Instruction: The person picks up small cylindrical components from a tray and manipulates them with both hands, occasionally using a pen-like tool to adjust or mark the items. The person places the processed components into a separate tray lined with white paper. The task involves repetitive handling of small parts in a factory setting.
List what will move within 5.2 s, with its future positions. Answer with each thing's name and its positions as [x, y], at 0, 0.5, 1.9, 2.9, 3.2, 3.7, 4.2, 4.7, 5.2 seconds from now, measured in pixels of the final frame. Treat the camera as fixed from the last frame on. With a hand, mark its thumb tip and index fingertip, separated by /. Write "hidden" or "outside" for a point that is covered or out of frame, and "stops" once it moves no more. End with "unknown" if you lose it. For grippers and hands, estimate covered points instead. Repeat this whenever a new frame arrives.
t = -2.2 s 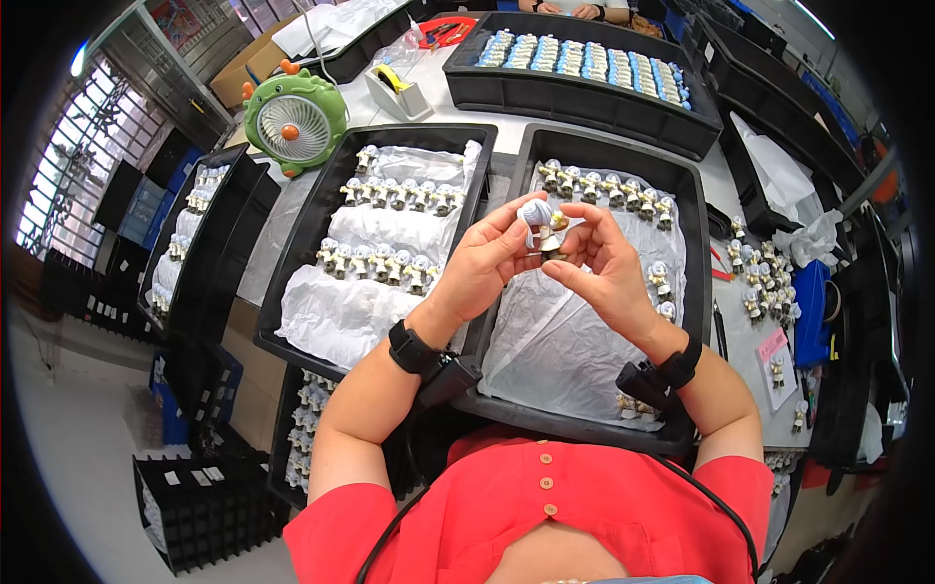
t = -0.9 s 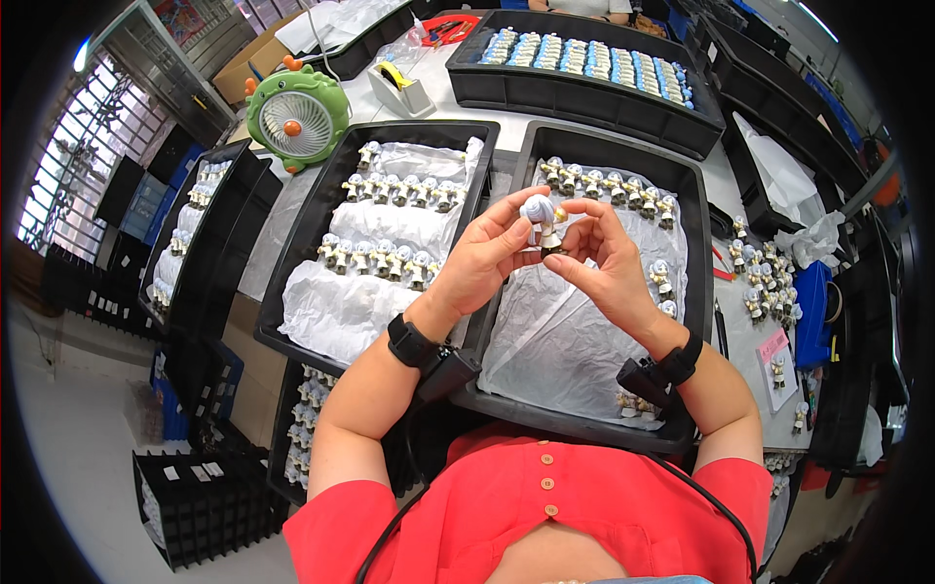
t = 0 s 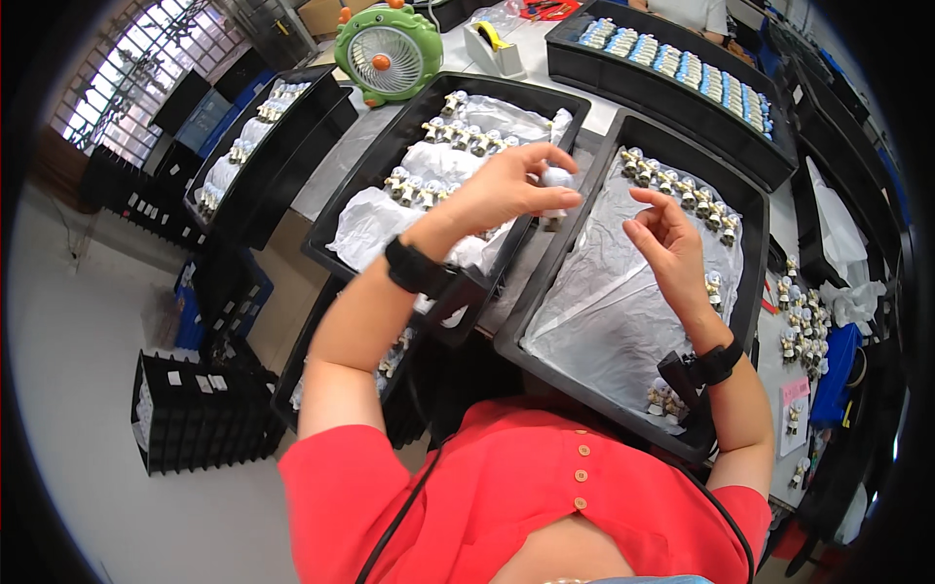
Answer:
small white figurine with pale blue hair: [555, 194] [411, 277] hidden hidden hidden [418, 279] stops
small white figurine with pale blue hair: [657, 399] [657, 399] [657, 399] [639, 240] [624, 207] [631, 198] [626, 191] stops
left hand: [578, 198]/[573, 176] [428, 286]/[418, 259] [650, 381]/[650, 365] [617, 248]/[625, 223] [615, 222]/[619, 180] [619, 216]/[628, 173] [603, 190]/[620, 158] stops
right hand: [628, 225]/[631, 196] [624, 227]/[622, 210] [677, 180]/[675, 171] [661, 192]/[656, 181] [622, 223]/[625, 196] [626, 232]/[637, 190] [622, 238]/[637, 213] [623, 237]/[646, 214] [631, 229]/[649, 198]

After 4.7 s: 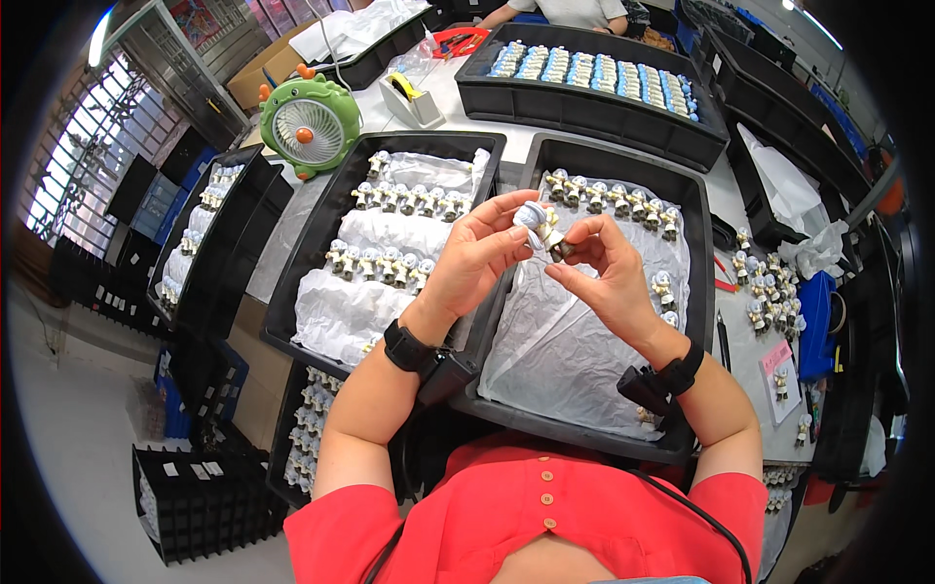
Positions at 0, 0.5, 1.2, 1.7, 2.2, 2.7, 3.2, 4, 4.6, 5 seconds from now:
small white figurine with pale blue hair: [541, 231] [542, 225] [542, 223] [538, 228] [539, 228] [541, 228] [526, 249] [348, 345] stops
left hand: [520, 228]/[532, 191] [521, 222]/[531, 190] [533, 234]/[530, 190] [537, 239]/[533, 189] [537, 235]/[537, 190] [534, 230]/[537, 193] [544, 235]/[549, 214] [360, 339]/[362, 315] [357, 339]/[361, 311] [550, 322]/[565, 300]
right hand: [552, 269]/[572, 240] [559, 260]/[571, 223] [568, 247]/[564, 201] [575, 238]/[554, 209] [577, 237]/[550, 218] [577, 235]/[551, 221] [543, 275]/[543, 225] [551, 261]/[547, 220] [561, 251]/[552, 224] [669, 176]/[666, 156]

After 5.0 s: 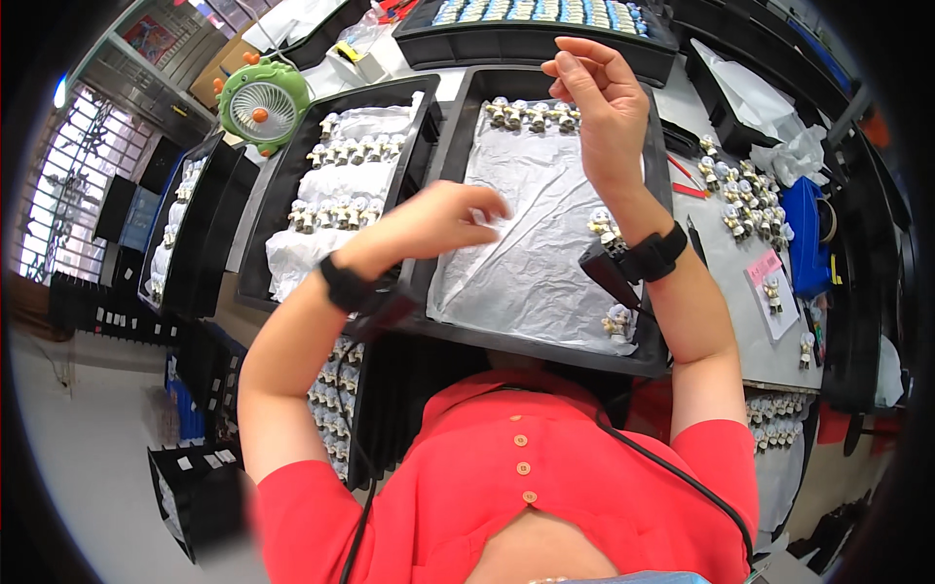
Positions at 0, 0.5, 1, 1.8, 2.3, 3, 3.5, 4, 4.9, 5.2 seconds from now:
small white figurine with pale blue hair: [617, 323] [609, 327] [546, 240] [448, 137] [449, 132] [447, 127] [445, 128] [444, 133] stops
left hand: [491, 235]/[506, 213] [611, 331]/[612, 318] [538, 241]/[552, 220] [456, 154]/[449, 118] [449, 148]/[455, 120] [442, 142]/[447, 118] [455, 152]/[449, 113] stops
right hand: [564, 57]/[560, 42] [578, 52]/[573, 39] [570, 64]/[565, 54] [476, 175]/[475, 134] [487, 170]/[488, 142] [491, 166]/[489, 129] [489, 165]/[483, 111] [483, 166]/[478, 124] [487, 153]/[471, 144] [488, 151]/[472, 142]

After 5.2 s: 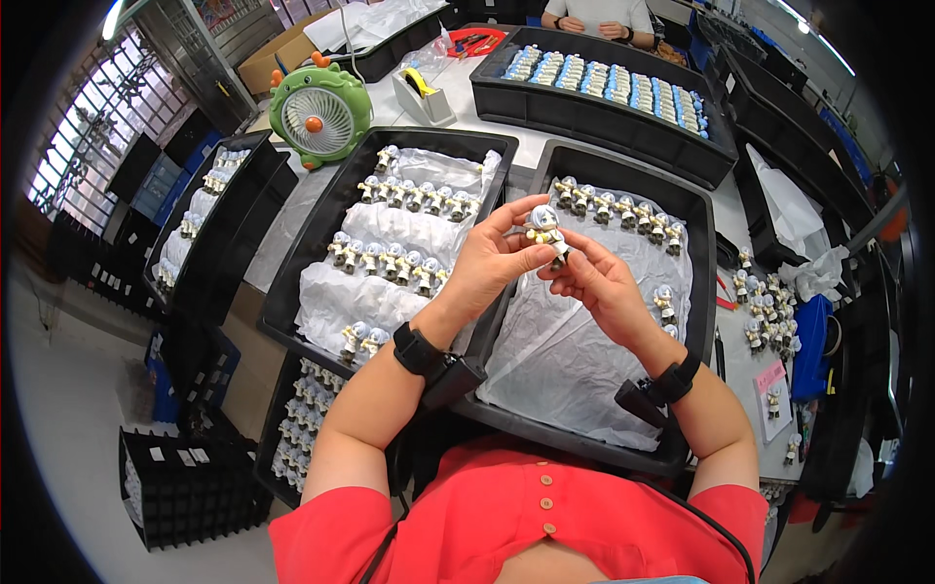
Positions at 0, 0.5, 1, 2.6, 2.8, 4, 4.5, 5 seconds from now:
small white figurine with pale blue hair: [548, 235] [551, 233] [552, 236] [343, 320] [330, 331] stops
left hand: [549, 249]/[544, 199] [546, 241]/[544, 197] [543, 241]/[545, 197] [338, 333]/[335, 313] [354, 304]/[354, 275] unknown
right hand: [575, 252]/[553, 232] [586, 242]/[556, 229] [575, 251]/[561, 230] [558, 270]/[549, 260] [570, 270]/[553, 257] unknown

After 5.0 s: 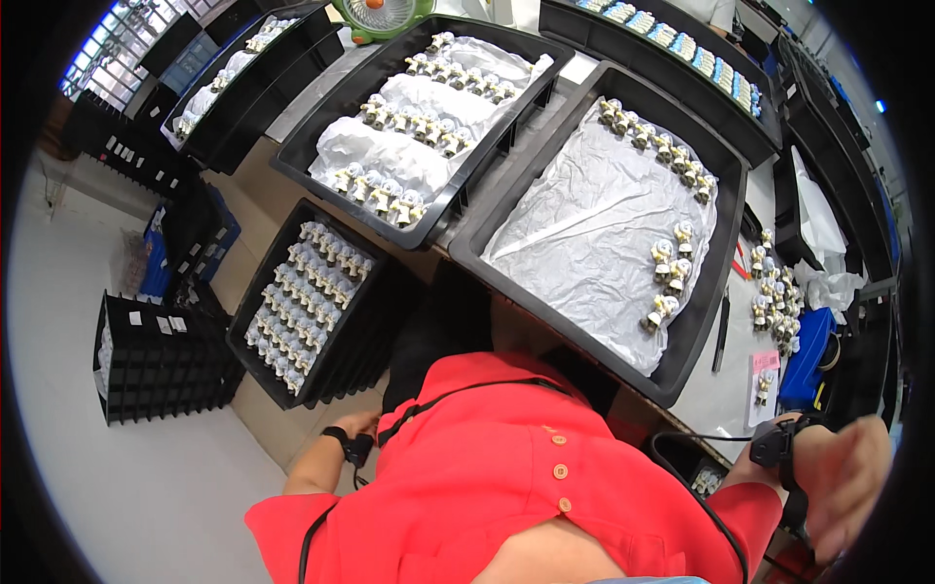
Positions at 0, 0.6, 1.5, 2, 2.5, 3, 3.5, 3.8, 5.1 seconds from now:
small white figurine with pale blue hair: [660, 312] [660, 312] [652, 301] [654, 297] [602, 112] [576, 130] [585, 130] [582, 130] [575, 124]
left hand: [384, 406]/[392, 422] [402, 425]/[401, 426] [401, 317]/[400, 314] [446, 379]/[527, 339] [570, 93]/[591, 100] [573, 124]/[581, 104] [570, 116]/[582, 105] [567, 112]/[581, 105] [553, 111]/[567, 105]

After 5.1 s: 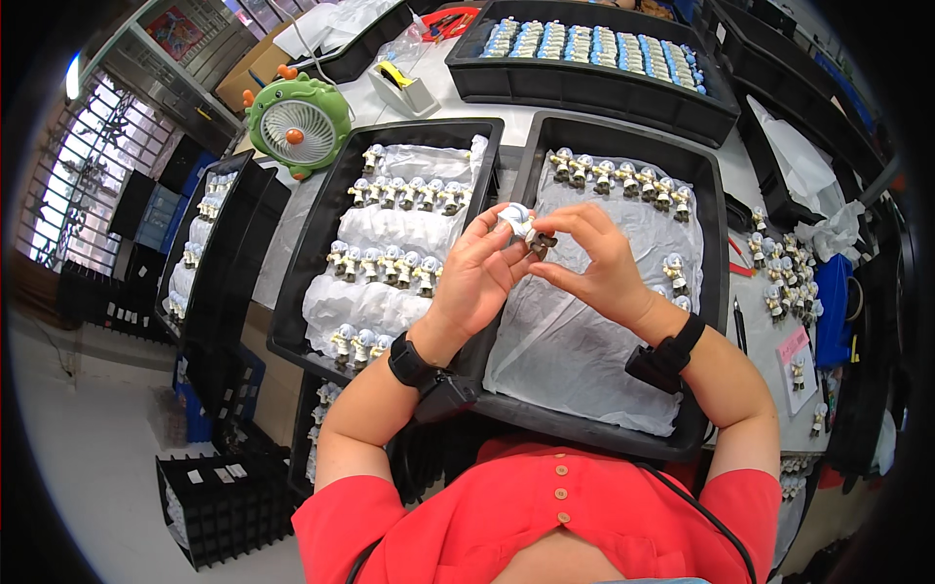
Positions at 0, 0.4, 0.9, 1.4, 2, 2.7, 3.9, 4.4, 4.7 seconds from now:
small white figurine with pale blue hair: [526, 231] [531, 217] [530, 217] [531, 218] [524, 225] [521, 234] [334, 326] [334, 351] [334, 351]
left hand: [500, 224]/[512, 203] [524, 231]/[511, 190] [519, 230]/[512, 193] [516, 232]/[514, 193] [508, 234]/[509, 190] [535, 218]/[536, 198] [337, 328]/[337, 308] [399, 268]/[394, 269] [585, 265]/[585, 284]
right hand: [543, 258]/[543, 224] [555, 236]/[550, 195] [549, 244]/[545, 202] [548, 246]/[543, 206] [545, 251]/[548, 215] [555, 259]/[551, 211] [555, 248]/[548, 235] [594, 212]/[592, 196] [637, 300]/[644, 274]

